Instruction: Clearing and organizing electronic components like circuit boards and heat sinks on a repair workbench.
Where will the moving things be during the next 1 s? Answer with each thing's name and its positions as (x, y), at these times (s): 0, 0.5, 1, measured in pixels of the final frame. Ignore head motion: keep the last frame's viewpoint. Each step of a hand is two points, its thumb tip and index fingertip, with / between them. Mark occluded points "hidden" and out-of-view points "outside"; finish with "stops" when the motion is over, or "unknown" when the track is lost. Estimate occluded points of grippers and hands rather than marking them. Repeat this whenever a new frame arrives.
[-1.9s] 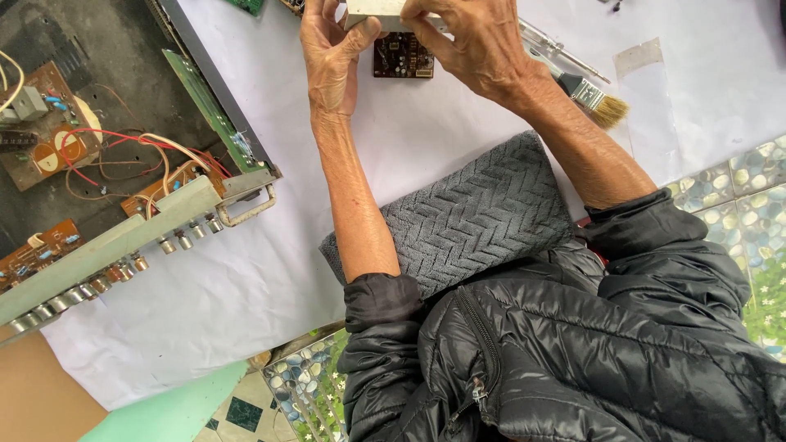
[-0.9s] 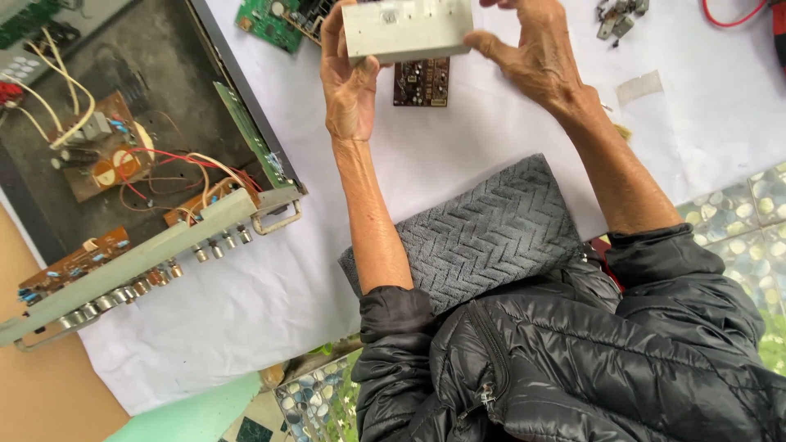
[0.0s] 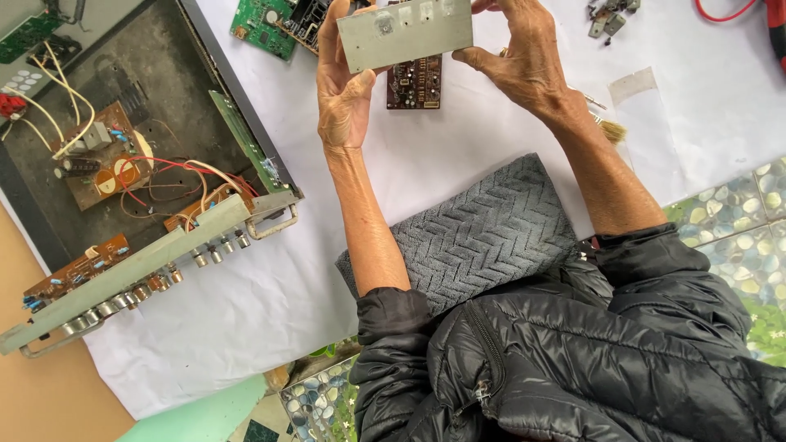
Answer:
left hand: (370, 72)/(338, 5) (379, 66)/(347, 5) (386, 68)/(362, 18)
right hand: (456, 52)/outside (458, 53)/(475, 13) (457, 44)/(477, 16)

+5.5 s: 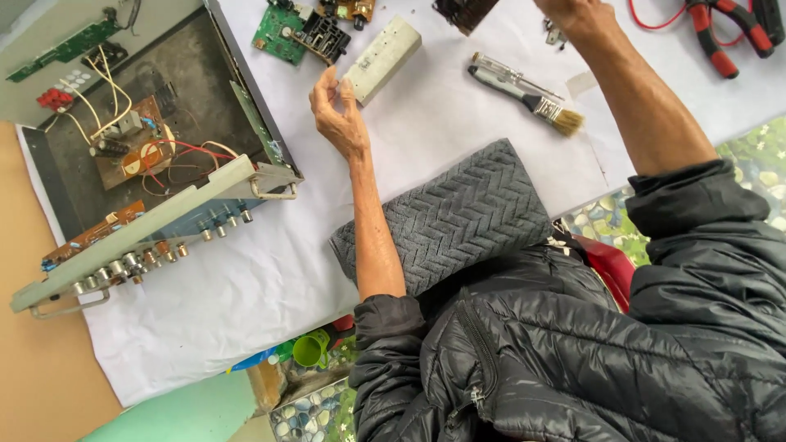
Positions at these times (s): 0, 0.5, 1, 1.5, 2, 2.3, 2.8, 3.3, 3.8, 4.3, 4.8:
silver aluminum heat sink: (381, 60) (384, 71) (398, 69) (393, 75) (398, 68) (399, 71) (400, 71) (385, 77) (380, 82) (380, 79) (373, 82)
dark brown circuit board: hidden hidden (377, 64) (375, 64) (380, 57) (378, 59) (378, 61) (365, 66) (359, 73) (360, 68) (354, 70)
clear-handled tester screwdriver: (511, 76) (511, 76) (511, 76) (511, 76) (505, 71) hidden hidden hidden hidden hidden outside
gray-handled paintbrush: (531, 99) (531, 99) (531, 99) (531, 99) (531, 99) (531, 99) (531, 99) (531, 99) (531, 99) (523, 86) (645, 65)
left hand: (343, 80)/(332, 69) (317, 88)/(313, 72) (372, 86)/(323, 63) (390, 93)/(336, 64) (383, 90)/(338, 63) (385, 88)/(336, 65) (377, 94)/(334, 69) (365, 99)/(323, 73) (369, 94)/(317, 69) (358, 100)/(316, 73) (354, 102)/(314, 73)

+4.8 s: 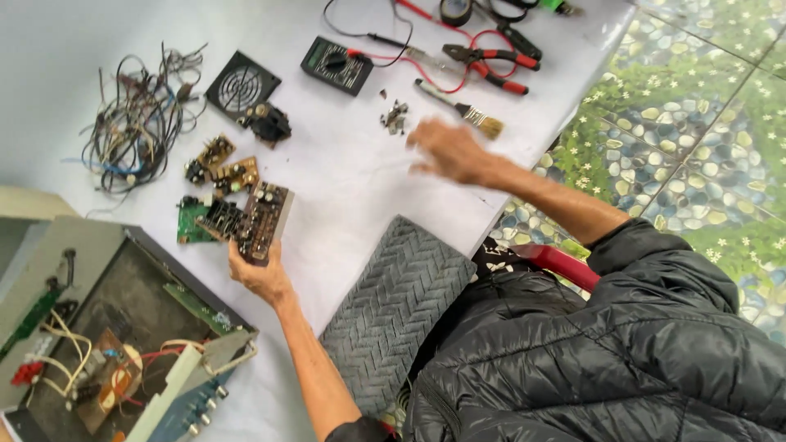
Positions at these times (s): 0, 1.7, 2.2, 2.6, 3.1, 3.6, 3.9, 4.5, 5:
dark brown circuit board: (262, 221) (246, 227) (247, 224) (248, 226) (249, 226) (253, 227) (253, 224) (251, 225) (249, 230)
folded gray herringbone towel: (393, 313) hidden (355, 206) (380, 205) (417, 205) (422, 207) (425, 208) (475, 194) (402, 242)

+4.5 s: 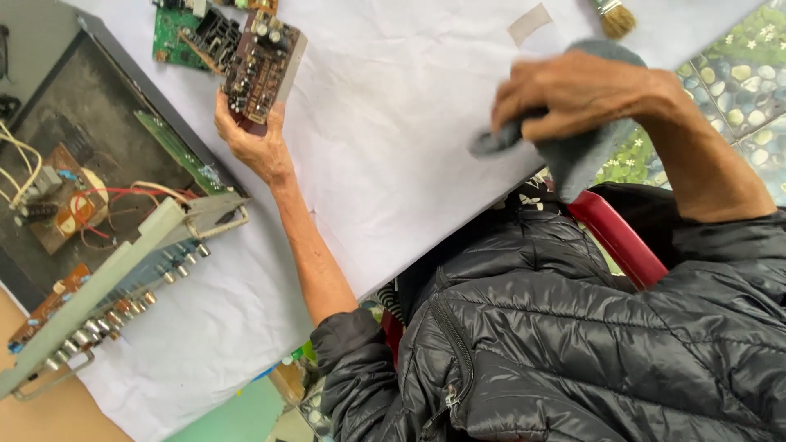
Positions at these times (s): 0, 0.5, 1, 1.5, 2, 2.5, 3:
silver aluminum heat sink: (291, 71) (289, 70) (286, 69) (283, 75) (279, 81) (280, 87) (285, 85)
dark brown circuit board: (262, 68) (259, 74) (255, 77) (252, 89) (252, 92) (253, 99) (257, 98)
folded gray herringbone towel: (577, 123) (450, 151) (466, 165) (352, 161) (342, 135) (394, 137) (397, 175)
right hand: (519, 130)/(496, 128) (361, 190)/(321, 182) (411, 148)/(382, 108) (362, 131)/(357, 87) (408, 136)/(380, 86) (399, 177)/(369, 180) (383, 266)/(350, 228)

